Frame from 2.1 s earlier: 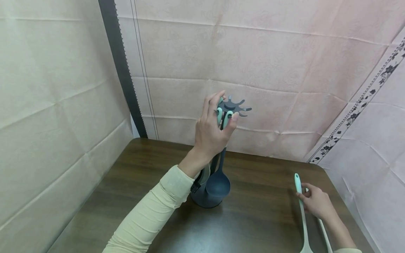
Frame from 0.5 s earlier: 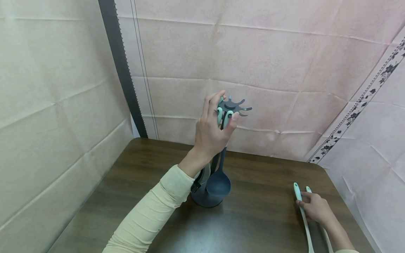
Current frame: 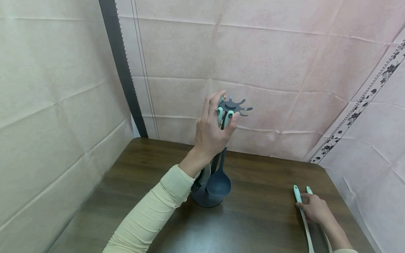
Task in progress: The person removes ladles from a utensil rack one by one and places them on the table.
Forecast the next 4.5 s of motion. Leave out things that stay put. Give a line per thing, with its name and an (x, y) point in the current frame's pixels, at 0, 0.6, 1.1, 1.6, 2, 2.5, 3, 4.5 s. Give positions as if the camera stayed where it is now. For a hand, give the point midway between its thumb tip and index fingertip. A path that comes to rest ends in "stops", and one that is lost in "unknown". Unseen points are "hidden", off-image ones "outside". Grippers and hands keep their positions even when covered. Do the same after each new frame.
right hand: (298, 200) (297, 201) (298, 201) (298, 201) (298, 202) (295, 197) (291, 186) (284, 174)

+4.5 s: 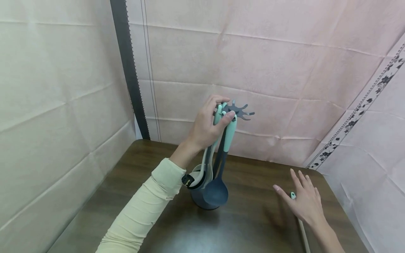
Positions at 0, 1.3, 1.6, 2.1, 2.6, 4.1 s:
dark ladle with mint handle: (223, 162) (223, 162) (223, 162) (223, 162) (223, 162) (234, 151)
right hand: (284, 178) (283, 162) (281, 158) (264, 153) (252, 144) (236, 123)

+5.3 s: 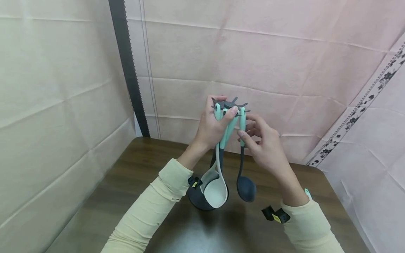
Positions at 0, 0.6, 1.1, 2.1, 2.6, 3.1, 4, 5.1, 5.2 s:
dark ladle with mint handle: (242, 155) (245, 156) (246, 156) (250, 156) (250, 157) (257, 158) (263, 164) (265, 173) (266, 173)
right hand: (238, 125) (241, 125) (244, 125) (250, 124) (251, 124) (258, 124) (263, 129) (264, 136) (265, 137)

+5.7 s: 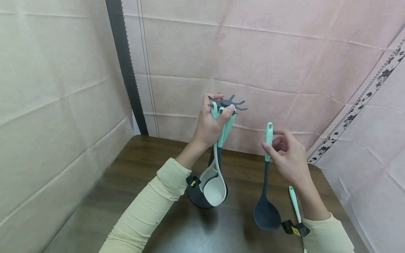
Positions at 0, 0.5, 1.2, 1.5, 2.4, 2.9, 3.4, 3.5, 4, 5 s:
dark ladle with mint handle: (266, 176) (268, 181) (272, 186) (274, 191) (276, 198) (277, 204) (277, 208) (277, 209) (278, 212) (278, 217)
right hand: (264, 138) (267, 143) (272, 149) (272, 152) (275, 161) (274, 166) (273, 173) (272, 173) (272, 179) (271, 184)

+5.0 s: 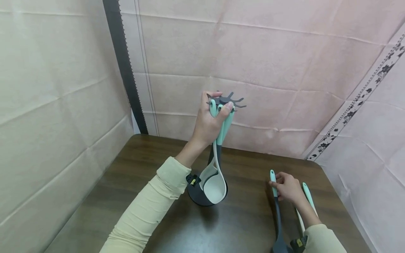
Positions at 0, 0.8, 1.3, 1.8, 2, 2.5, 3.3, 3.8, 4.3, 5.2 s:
left hand: (224, 100) (224, 100) (224, 100) (223, 100) (222, 100) (221, 100) (221, 100) (220, 100) (220, 100) (215, 97)
right hand: (271, 182) (270, 186) (269, 188) (269, 189) (270, 189) (270, 190) (267, 183) (263, 179) (264, 174) (265, 166)

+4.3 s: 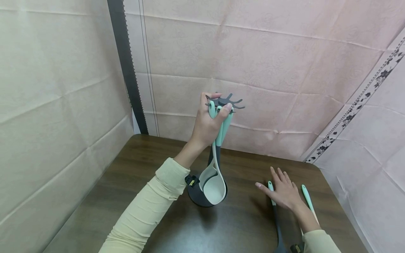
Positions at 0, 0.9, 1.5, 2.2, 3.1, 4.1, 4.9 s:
left hand: (223, 101) (219, 98) (222, 101) (229, 106) (233, 100) (232, 103) (234, 105)
right hand: (264, 175) (266, 167) (264, 164) (257, 152) (246, 125) (240, 117) (241, 118)

